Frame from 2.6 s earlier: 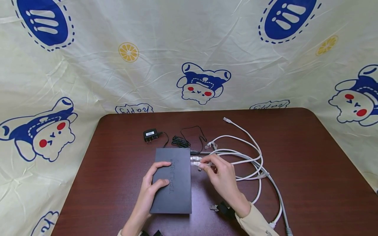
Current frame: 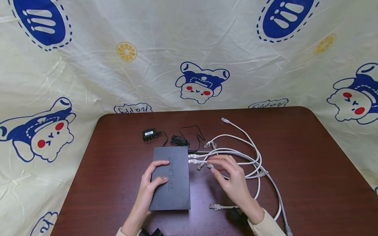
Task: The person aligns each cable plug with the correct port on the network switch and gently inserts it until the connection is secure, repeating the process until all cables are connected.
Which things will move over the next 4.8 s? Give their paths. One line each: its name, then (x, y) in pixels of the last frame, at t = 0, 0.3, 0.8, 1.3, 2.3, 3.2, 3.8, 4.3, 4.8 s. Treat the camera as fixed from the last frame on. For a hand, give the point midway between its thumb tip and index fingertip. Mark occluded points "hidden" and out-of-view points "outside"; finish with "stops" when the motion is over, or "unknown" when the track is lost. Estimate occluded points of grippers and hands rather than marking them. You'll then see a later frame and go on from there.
right hand: (216, 164) (220, 165) (228, 172) (227, 186) (227, 206) (226, 203) (231, 193) (228, 182) (223, 172)

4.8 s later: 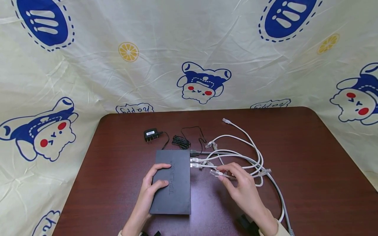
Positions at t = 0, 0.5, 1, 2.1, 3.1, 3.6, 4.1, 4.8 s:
white ethernet cable: (258, 168) (256, 168) (255, 171) (252, 174) (251, 175) stops
right hand: (224, 172) (218, 172) (211, 172) (203, 169) (202, 169) (200, 169) (200, 171) (210, 170)

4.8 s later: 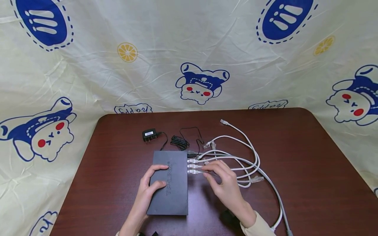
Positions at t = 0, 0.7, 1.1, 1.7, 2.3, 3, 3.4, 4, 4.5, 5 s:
short light gray ethernet cable: (239, 182) (239, 182) (239, 182) (228, 178) (228, 177) (234, 172) (241, 168) (254, 172) (262, 179) (262, 182)
right hand: (208, 170) (228, 169) (244, 170) (260, 177) (260, 176) (265, 165) (272, 155) (265, 149) (273, 150) (262, 156)

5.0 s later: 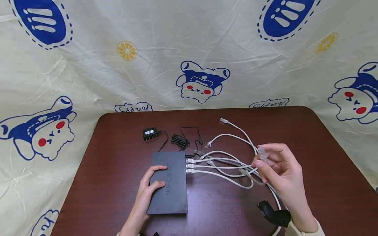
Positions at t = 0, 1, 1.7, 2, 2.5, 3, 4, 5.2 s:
short light gray ethernet cable: (261, 184) (243, 183) (258, 177) (257, 168) (253, 165) (242, 165) (232, 164) (231, 165)
right hand: (262, 155) (239, 165) (237, 167) (233, 166) (222, 168) (211, 175) (202, 175) (201, 176)

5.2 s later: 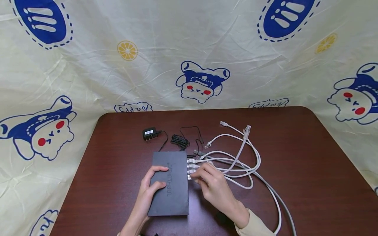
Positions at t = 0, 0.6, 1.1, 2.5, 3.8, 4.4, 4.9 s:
thick gray ethernet cable: (260, 176) (260, 176) (260, 176) (261, 176) (263, 175) (259, 160) (259, 157)
right hand: (201, 176) (210, 161) (221, 150) (222, 157) (225, 148) (229, 136) (229, 134)

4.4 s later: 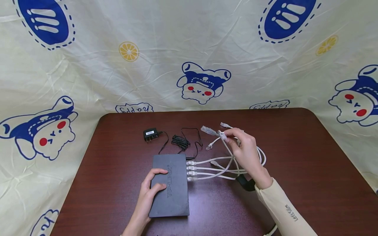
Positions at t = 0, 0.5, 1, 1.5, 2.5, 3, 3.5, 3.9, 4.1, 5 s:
thick gray ethernet cable: (260, 161) (260, 158) (258, 158) (259, 147) (268, 108) (275, 121) (268, 158) (262, 170) (259, 173) (254, 174)
right hand: (230, 136) (230, 135) (225, 139) (226, 131) (254, 110) (247, 128) (235, 156) (224, 171) (222, 174) (205, 176)

